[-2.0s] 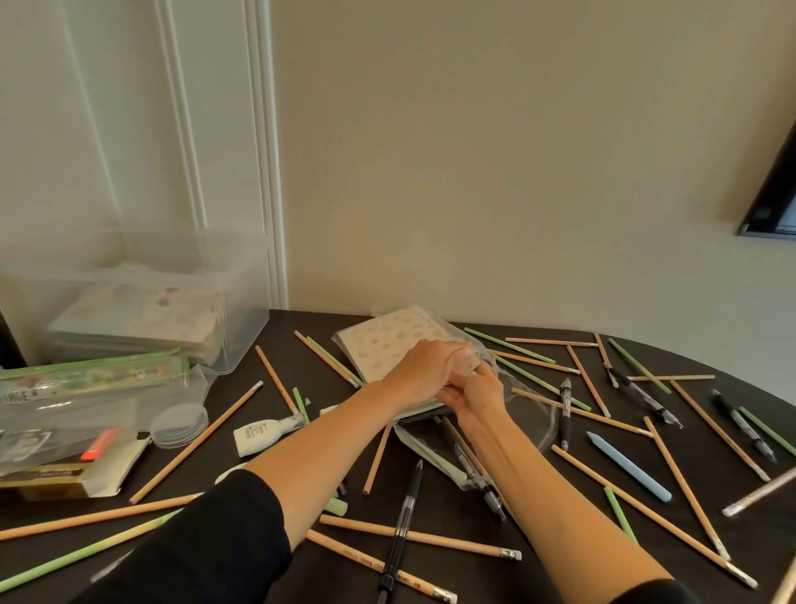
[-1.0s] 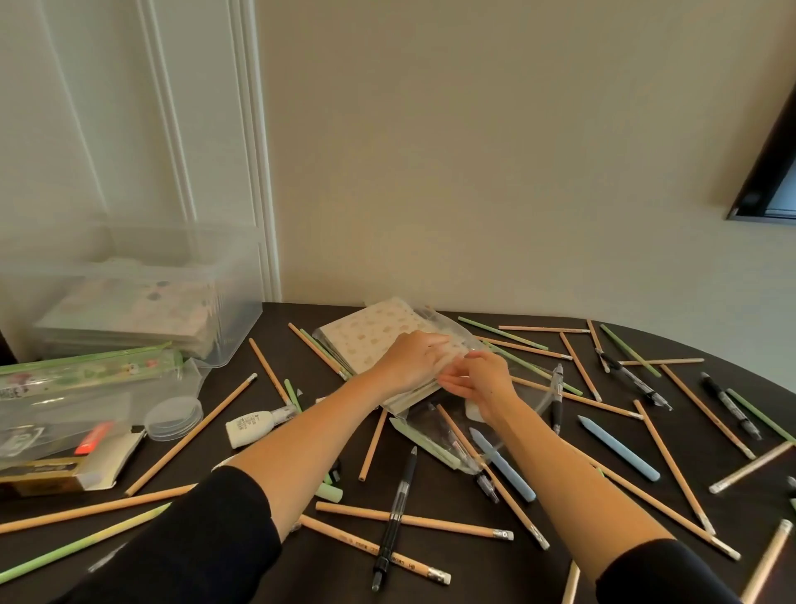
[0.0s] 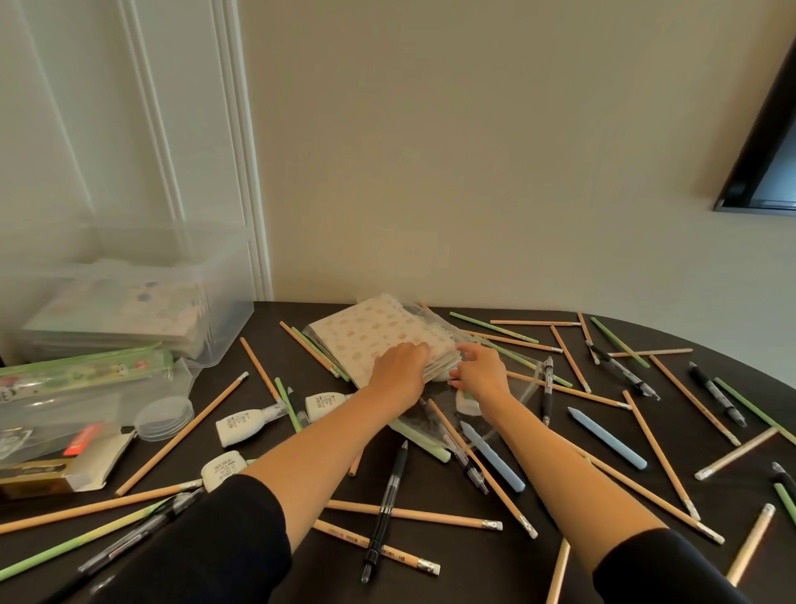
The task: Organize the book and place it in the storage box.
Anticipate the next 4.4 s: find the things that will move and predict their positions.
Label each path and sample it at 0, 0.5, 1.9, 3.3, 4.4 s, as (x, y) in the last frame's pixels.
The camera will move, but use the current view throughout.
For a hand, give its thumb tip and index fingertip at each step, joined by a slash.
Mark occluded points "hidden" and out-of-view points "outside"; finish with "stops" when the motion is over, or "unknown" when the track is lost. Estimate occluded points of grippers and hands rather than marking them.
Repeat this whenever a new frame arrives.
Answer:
stack of patterned notebooks in plastic sleeve: (379, 339) (379, 338) (371, 347) (373, 347) (394, 333)
left hand: (414, 368)/(422, 351) (409, 378)/(421, 347) (343, 412)/(341, 420) (320, 350)/(314, 366) (356, 332)/(347, 344)
right hand: (463, 364)/(457, 341) (484, 354)/(483, 338) (487, 375)/(433, 360) (452, 336)/(448, 349) (480, 345)/(480, 341)

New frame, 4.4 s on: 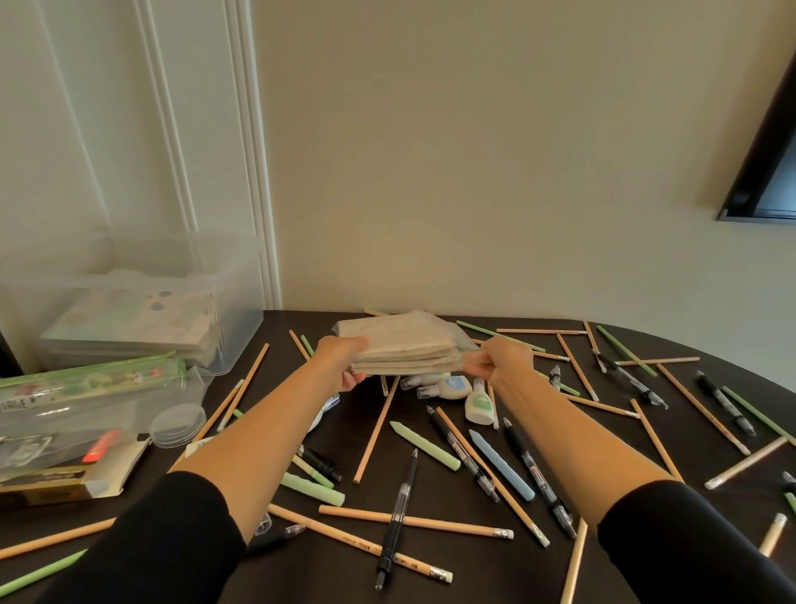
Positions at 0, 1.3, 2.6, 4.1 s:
stack of patterned notebooks in plastic sleeve: (403, 341) (410, 346) (414, 325) (106, 150)
left hand: (366, 341)/(357, 352) (364, 354)/(375, 358) (381, 336)/(382, 330) (102, 214)/(110, 232)
right hand: (488, 353)/(488, 349) (487, 354)/(479, 342) (465, 332)/(480, 328) (218, 203)/(224, 200)

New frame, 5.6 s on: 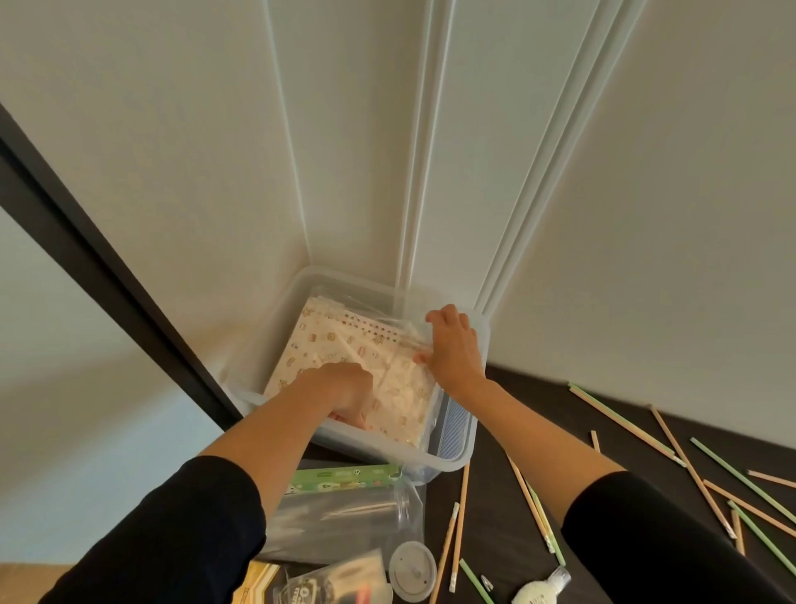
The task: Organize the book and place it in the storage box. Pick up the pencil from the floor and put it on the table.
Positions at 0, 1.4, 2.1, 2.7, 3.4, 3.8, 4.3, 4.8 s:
stack of patterned notebooks in plastic sleeve: (361, 371) (374, 412) hidden hidden hidden hidden hidden hidden
left hand: (368, 426)/(352, 416) (571, 354)/(578, 377) outside outside outside outside outside outside
right hand: (415, 348)/(427, 316) (713, 397)/(721, 369) outside unknown

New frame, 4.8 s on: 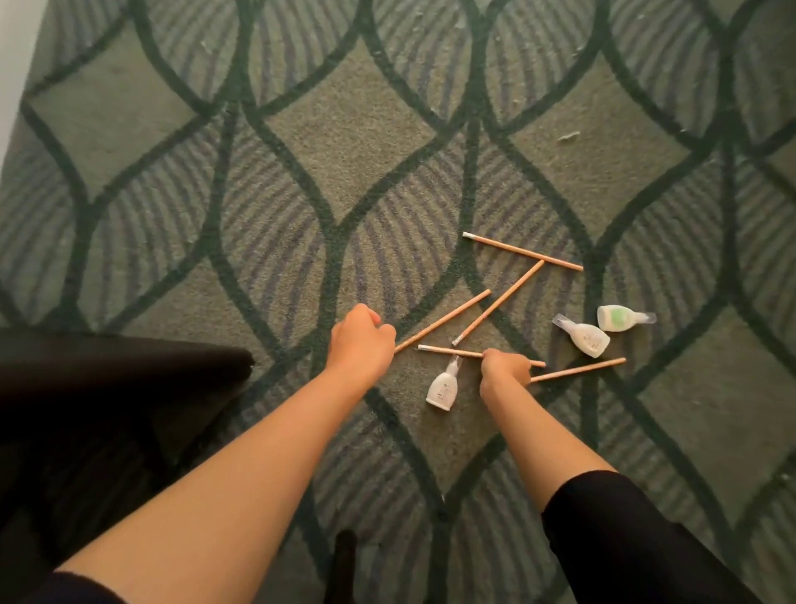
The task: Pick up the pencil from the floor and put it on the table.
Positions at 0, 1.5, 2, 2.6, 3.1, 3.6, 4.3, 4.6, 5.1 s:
wooden pencil: (481, 356) (445, 319) (376, 296) (375, 289) (385, 277) (345, 279) (304, 271) (339, 266) (379, 260)
wooden pencil: (442, 321) (438, 327) (385, 300) (384, 277) (394, 261) (353, 267) (306, 254) (346, 253) (390, 246)
wooden pencil: (499, 303) (467, 297) (392, 299) (389, 280) (400, 265) (361, 265) (318, 290) (352, 285) (394, 277)
wooden pencil: (575, 371) (575, 371) (575, 371) (585, 327) (508, 244) (449, 253) (347, 343) (373, 350) (411, 346)
wooden pencil: (522, 252) (522, 252) (522, 252) (522, 252) (513, 265) (446, 257) (339, 327) (367, 328) (403, 322)
left hand: (379, 323)/(380, 321) (369, 332)/(368, 330) (370, 320)/(361, 339) (378, 316)/(376, 325) (387, 304)/(386, 311) (354, 307)/(363, 313) (324, 298)/(329, 295) (357, 296)/(362, 293) (393, 292)/(397, 288)
right hand: (490, 355)/(500, 366) (441, 315)/(438, 322) (406, 286)/(396, 305) (568, 343)/(568, 350) (521, 268)/(520, 256) (452, 274)/(455, 286) (435, 323)/(444, 344) (458, 364)/(470, 373) (564, 309)/(565, 294)

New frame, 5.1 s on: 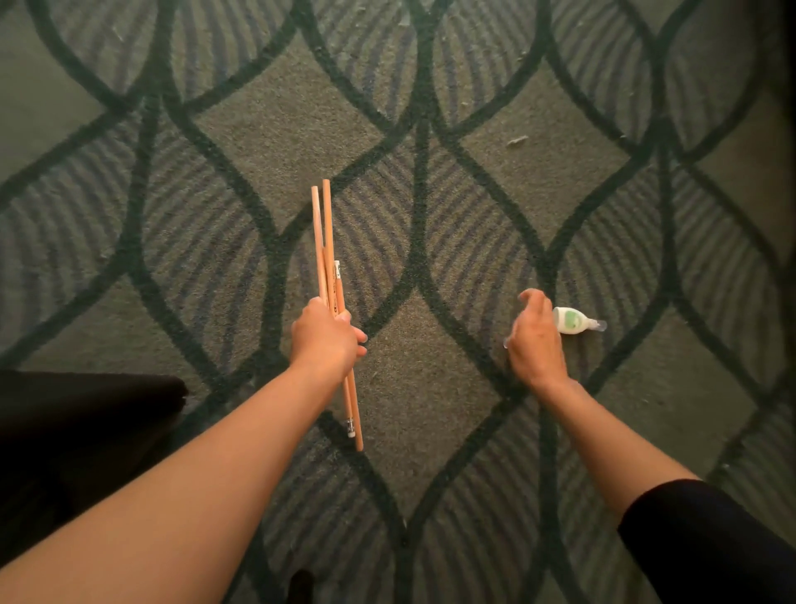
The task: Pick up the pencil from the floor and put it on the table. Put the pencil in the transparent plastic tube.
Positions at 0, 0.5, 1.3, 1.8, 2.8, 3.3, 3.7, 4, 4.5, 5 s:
wooden pencil: (321, 274) (353, 273) (298, 228) hidden hidden hidden hidden hidden hidden hidden
wooden pencil: (331, 259) (362, 260) (310, 214) hidden hidden hidden hidden hidden hidden hidden
wooden pencil: (333, 296) (363, 298) (309, 261) hidden hidden hidden hidden hidden hidden hidden
wooden pencil: (351, 380) (380, 382) (320, 373) hidden hidden hidden hidden hidden hidden hidden
wooden pencil: (345, 349) (372, 350) (316, 331) hidden hidden hidden hidden hidden hidden hidden
correction fluid bottle with green label: (575, 321) (558, 314) (433, 261) hidden hidden hidden hidden hidden hidden hidden
left hand: (339, 309)/(343, 304) (370, 308)/(374, 304) (315, 275)/(323, 277) unknown
right hand: (519, 316)/(519, 301) (556, 316)/(568, 312) (447, 280)/(450, 283) unknown

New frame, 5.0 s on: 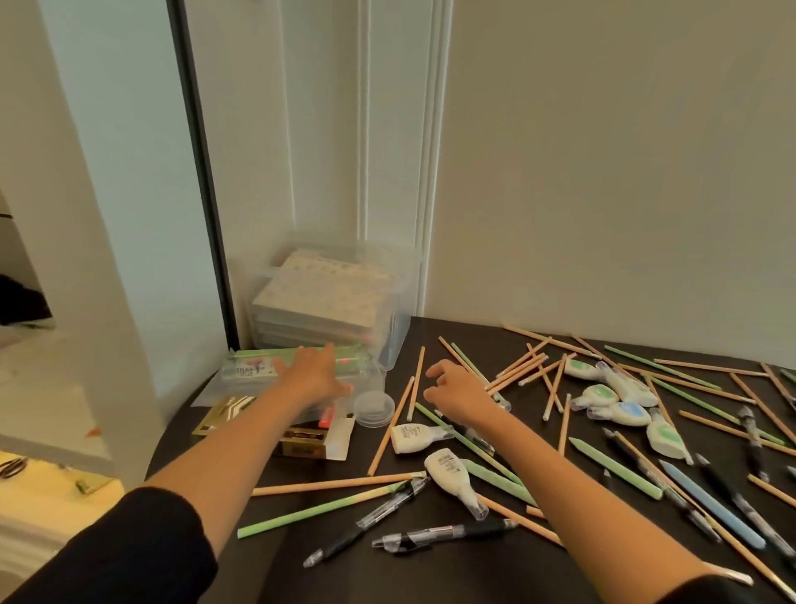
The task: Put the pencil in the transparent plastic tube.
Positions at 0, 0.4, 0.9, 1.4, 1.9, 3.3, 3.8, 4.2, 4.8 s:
transparent plastic tube: (298, 381) (303, 383) (386, 350) (391, 406) (434, 404) (440, 395) (456, 382) (431, 375) (426, 380)
wooden pencil with eraser: (535, 512) (535, 512) (535, 512) (535, 512) (535, 512) (570, 392) hidden hidden hidden
wooden pencil with eraser: (520, 519) (520, 519) (520, 519) (520, 519) (520, 519) (570, 396) hidden hidden hidden
black retractable pen: (590, 522) (590, 522) (590, 522) (587, 551) (588, 474) (633, 486) stops
wooden pencil: (565, 425) (565, 425) (565, 425) (565, 425) (565, 425) (565, 425) (565, 425) (565, 425) (608, 370)
left hand: (352, 386)/(331, 348) (357, 367)/(365, 336) (464, 364)/(465, 319) (490, 410)/(477, 353) (530, 408)/(517, 350) (543, 409)/(538, 360) (556, 385)/(538, 333) (525, 367)/(508, 317) (519, 370)/(506, 322)
right hand: (427, 387)/(426, 372) (432, 382)/(431, 366) (532, 395)/(525, 383) (557, 542)/(549, 519) (618, 495)/(612, 476) (627, 413)/(611, 412) (583, 348)/(588, 332) (583, 398)/(598, 402) (597, 366)/(588, 371)

